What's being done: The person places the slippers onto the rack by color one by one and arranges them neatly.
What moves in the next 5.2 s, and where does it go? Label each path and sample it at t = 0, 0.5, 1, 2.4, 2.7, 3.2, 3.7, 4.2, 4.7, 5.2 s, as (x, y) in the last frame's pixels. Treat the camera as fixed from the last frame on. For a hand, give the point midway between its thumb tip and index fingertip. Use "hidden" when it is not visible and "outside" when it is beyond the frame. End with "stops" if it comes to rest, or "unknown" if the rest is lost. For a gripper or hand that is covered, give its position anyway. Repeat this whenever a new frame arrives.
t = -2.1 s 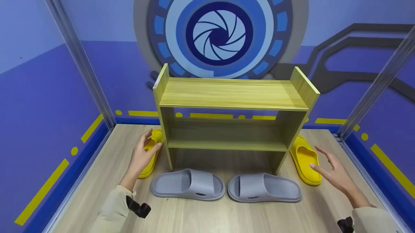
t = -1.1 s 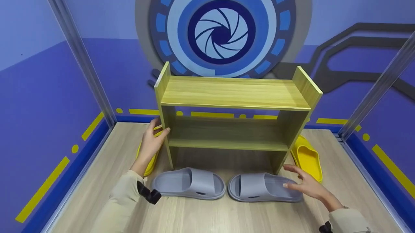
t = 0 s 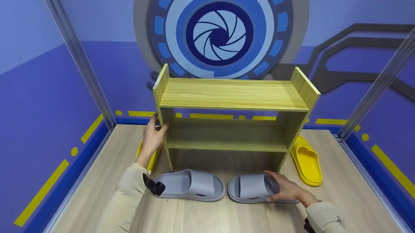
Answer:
gray slipper: (265, 189) (265, 189) (266, 190) (274, 175) (274, 172) (274, 169) (274, 160) (276, 146) (278, 137) (279, 127)
right hand: (268, 186) (267, 188) (268, 188) (277, 174) (278, 170) (277, 167) (278, 158) (282, 146) (284, 136) (285, 125)

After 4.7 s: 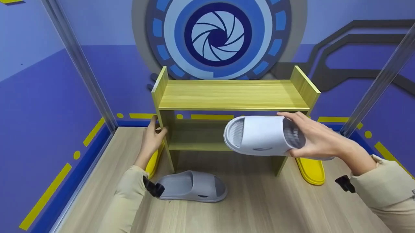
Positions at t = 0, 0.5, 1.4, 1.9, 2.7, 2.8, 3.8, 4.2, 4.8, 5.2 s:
gray slipper: (278, 137) (278, 127) (277, 107) (273, 105) (261, 99) (260, 98) (255, 90) stops
right hand: (284, 136) (285, 124) (281, 102) (275, 94) (259, 86) (258, 84) (254, 78) (256, 78) (279, 69) (302, 73)

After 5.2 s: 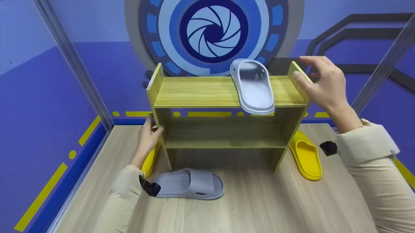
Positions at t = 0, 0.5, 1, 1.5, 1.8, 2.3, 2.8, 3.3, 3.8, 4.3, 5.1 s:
left hand: (163, 121) (163, 121) (163, 121) (164, 121) (163, 121) (164, 123) (177, 160) (193, 184) (190, 184) (188, 183) (186, 185)
right hand: (300, 69) (322, 84) (308, 113) (294, 125) stops

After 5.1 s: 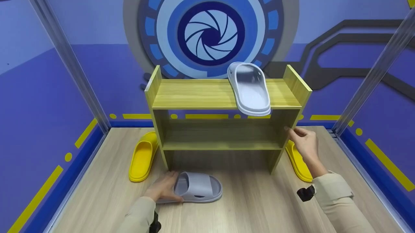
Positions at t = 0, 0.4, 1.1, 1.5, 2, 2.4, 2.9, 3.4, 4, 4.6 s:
gray slipper: (186, 188) (188, 186) (191, 179) (194, 175) (196, 171) (198, 168) (199, 161) (199, 153) (194, 140) (190, 126)
left hand: (183, 187) (185, 185) (187, 178) (190, 175) (192, 170) (194, 167) (196, 159) (194, 151) (189, 140) (184, 127)

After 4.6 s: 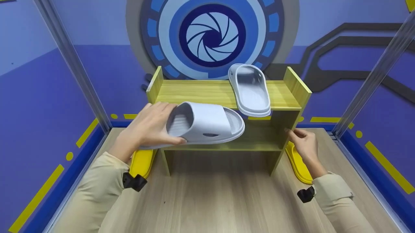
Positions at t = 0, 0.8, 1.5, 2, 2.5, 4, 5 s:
gray slipper: (191, 126) (192, 108) (192, 100) (192, 98) (192, 98) (206, 96) (209, 91)
left hand: (185, 127) (186, 111) (193, 102) (186, 107) (172, 116) (200, 115) (206, 109)

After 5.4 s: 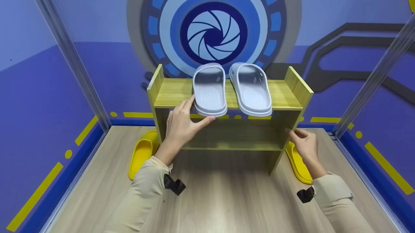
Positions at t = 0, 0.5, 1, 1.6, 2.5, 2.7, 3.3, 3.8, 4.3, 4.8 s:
left hand: (207, 108) (194, 113) (175, 122) (160, 133) (147, 155) (145, 158) (139, 166) (140, 170) stops

